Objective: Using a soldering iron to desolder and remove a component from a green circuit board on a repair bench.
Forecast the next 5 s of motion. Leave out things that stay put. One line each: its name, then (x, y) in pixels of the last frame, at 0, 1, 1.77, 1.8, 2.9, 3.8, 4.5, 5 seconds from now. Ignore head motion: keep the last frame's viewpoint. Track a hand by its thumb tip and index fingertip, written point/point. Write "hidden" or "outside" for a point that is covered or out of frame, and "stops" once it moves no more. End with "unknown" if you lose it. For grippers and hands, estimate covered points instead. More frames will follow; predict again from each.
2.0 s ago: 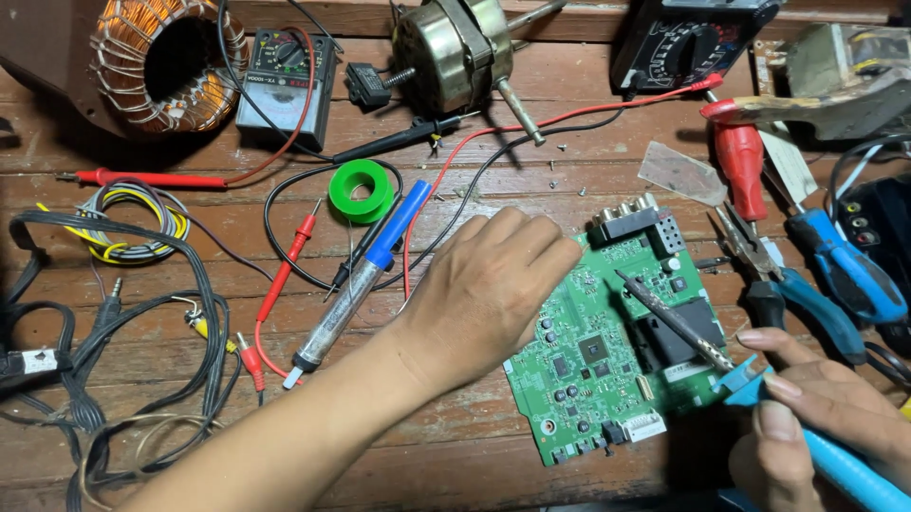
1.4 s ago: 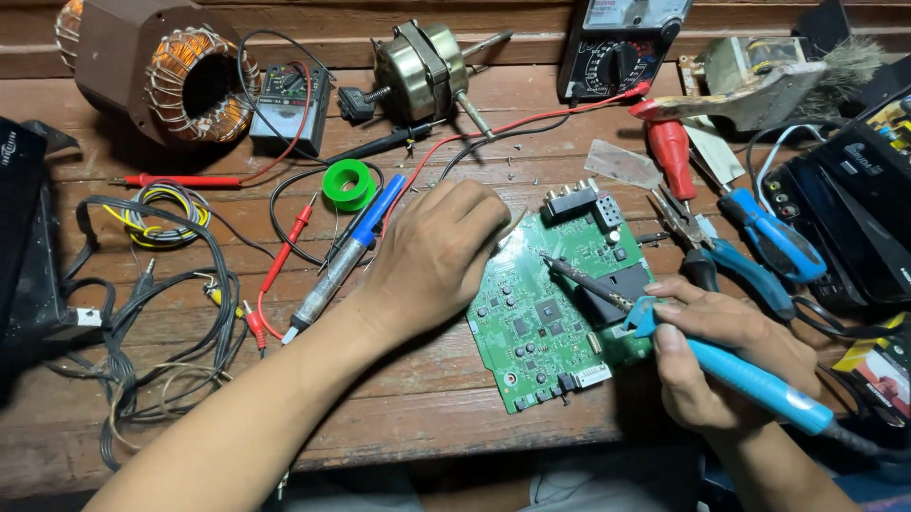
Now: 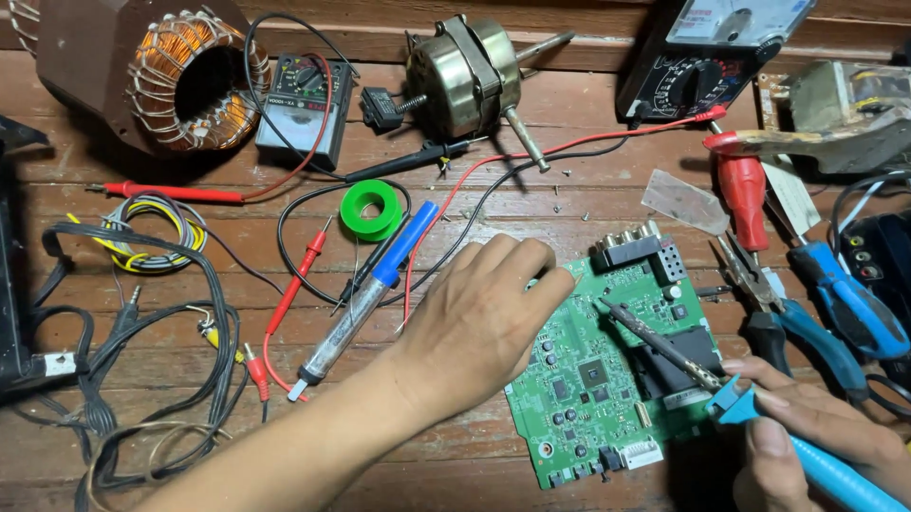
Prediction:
blue-handled soldering iron: (736, 404) (701, 423) (703, 428) (704, 428) stops
left hand: (517, 304)/(549, 292) (534, 294)/(549, 296) (527, 296)/(548, 298) (526, 296)/(548, 298) (532, 295)/(546, 302) stops
right hand: (786, 460)/(758, 389) (721, 478)/(715, 407) (736, 499)/(720, 416) (741, 503)/(721, 417) (745, 490)/(724, 411) (737, 494)/(721, 415) (744, 495)/(723, 415) (752, 492)/(728, 419)

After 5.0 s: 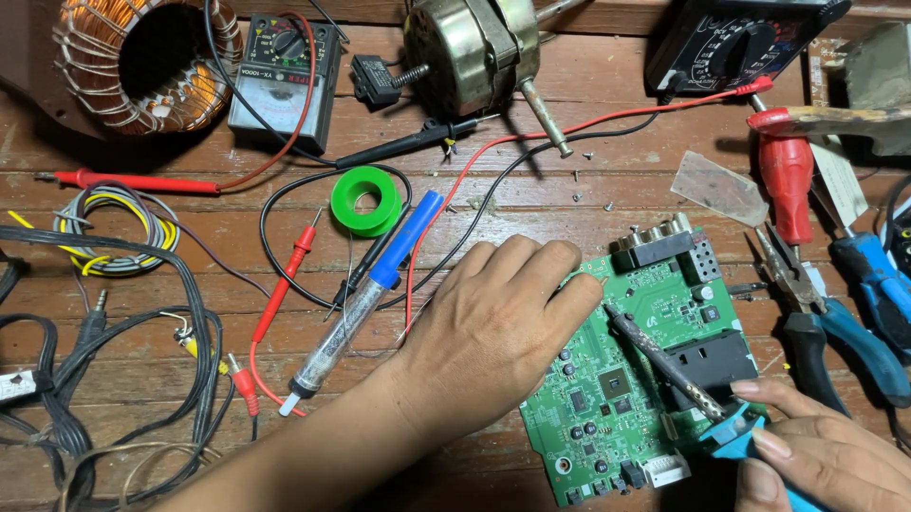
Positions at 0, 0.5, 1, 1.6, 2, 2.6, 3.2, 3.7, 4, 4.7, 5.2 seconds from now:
blue-handled soldering iron: (733, 430) (731, 428) (734, 431) (730, 429) (743, 440) (734, 433) (728, 428) (730, 428) (734, 433) (735, 434) (767, 439)
left hand: (555, 301)/(572, 304) (551, 300)/(569, 306) (554, 300)/(571, 306) (558, 301)/(570, 307) (558, 303)/(571, 306) (534, 311)/(575, 304) (544, 307)/(570, 306) (546, 306)/(573, 306) (552, 305)/(574, 304) stops
right hand: (775, 501)/(754, 426) (756, 498)/(746, 424) (773, 500)/(756, 427) (749, 483)/(745, 420) (792, 506)/(765, 438) (749, 476)/(751, 421) (758, 505)/(747, 422) (763, 507)/(747, 422) (765, 502)/(753, 428) (767, 499)/(753, 429) (806, 477)/(807, 427)

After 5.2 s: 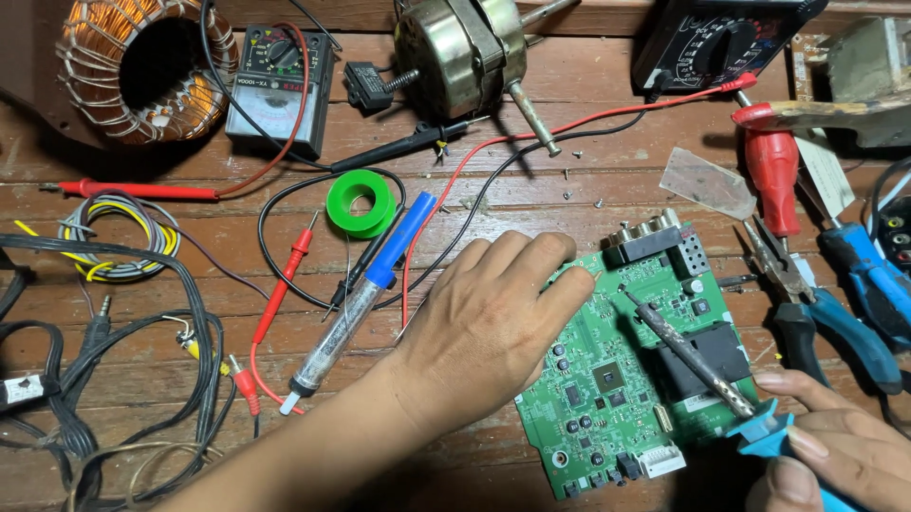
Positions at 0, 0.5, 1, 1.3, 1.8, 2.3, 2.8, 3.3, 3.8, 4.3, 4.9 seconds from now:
blue-handled soldering iron: (762, 430) (789, 423) (902, 294) (847, 126) (658, 50) (621, 47) (640, 50) (613, 69) (598, 101) stops
green circuit board: (621, 363) (633, 376) (636, 379) (633, 379) (628, 373) (629, 376) (624, 375) (627, 381) (628, 385) (629, 380) (598, 393)
left hand: (548, 300)/(568, 293) (559, 286)/(558, 283) (580, 301)/(543, 286) (572, 304)/(544, 286) (575, 306)/(544, 282) (578, 312)/(546, 282) (574, 312)/(551, 277) (543, 288)/(543, 290) (558, 295)/(547, 288) (564, 296)/(547, 284) (563, 281)/(528, 281)
right hand: (800, 466)/(801, 416) (823, 448)/(818, 427) outside outside/(897, 130) (757, 69)/(710, 69) (684, 88)/(643, 86) (760, 68)/(619, 137) (834, 109)/(586, 181) (765, 175)/(685, 148) (631, 287)/(638, 225) (661, 306)/(675, 252)

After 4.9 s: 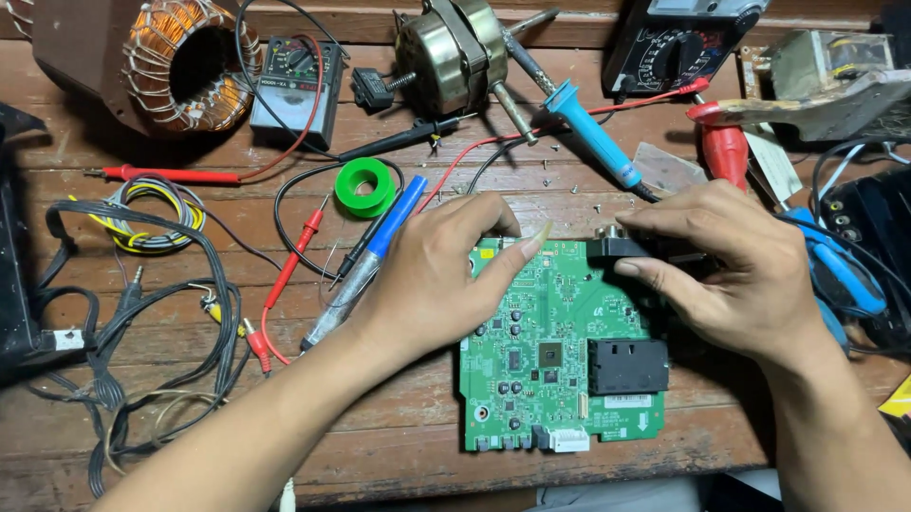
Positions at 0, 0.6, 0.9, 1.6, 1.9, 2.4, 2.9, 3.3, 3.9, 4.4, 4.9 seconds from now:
green circuit board: (564, 341) (571, 340) (575, 339) (572, 341) (567, 339) (568, 338) (572, 335) (581, 341) (586, 345) (583, 327) (589, 336)
left hand: (531, 243)/(502, 245) (539, 252)/(510, 246) (546, 251)/(519, 251) (547, 249)/(515, 250) (538, 247)/(508, 248) (535, 244)/(502, 252) (538, 245)/(508, 247) (551, 255)/(525, 247) (555, 259)/(534, 251) (538, 237)/(513, 241) (546, 253)/(531, 241)
right hand: (617, 267)/(627, 219) (613, 295)/(631, 232) (618, 296)/(644, 236) (591, 256)/(648, 232) (624, 274)/(615, 234) (611, 310)/(576, 294) (644, 265)/(642, 220) (656, 270)/(669, 222) (664, 275)/(689, 231) (637, 236)/(668, 184) (678, 275)/(720, 218)

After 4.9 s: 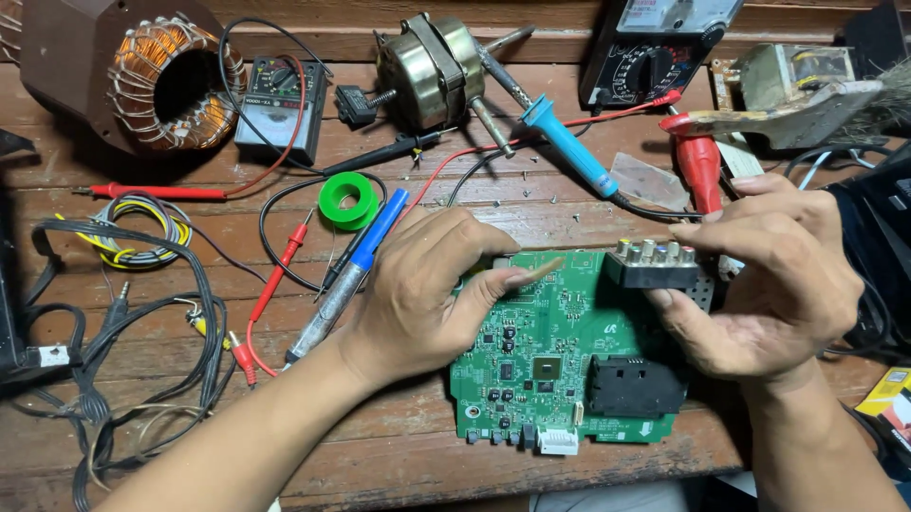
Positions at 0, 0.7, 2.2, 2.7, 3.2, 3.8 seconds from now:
right hand: (651, 287)/(689, 231) (649, 278)/(688, 235) (613, 256)/(640, 222) stops

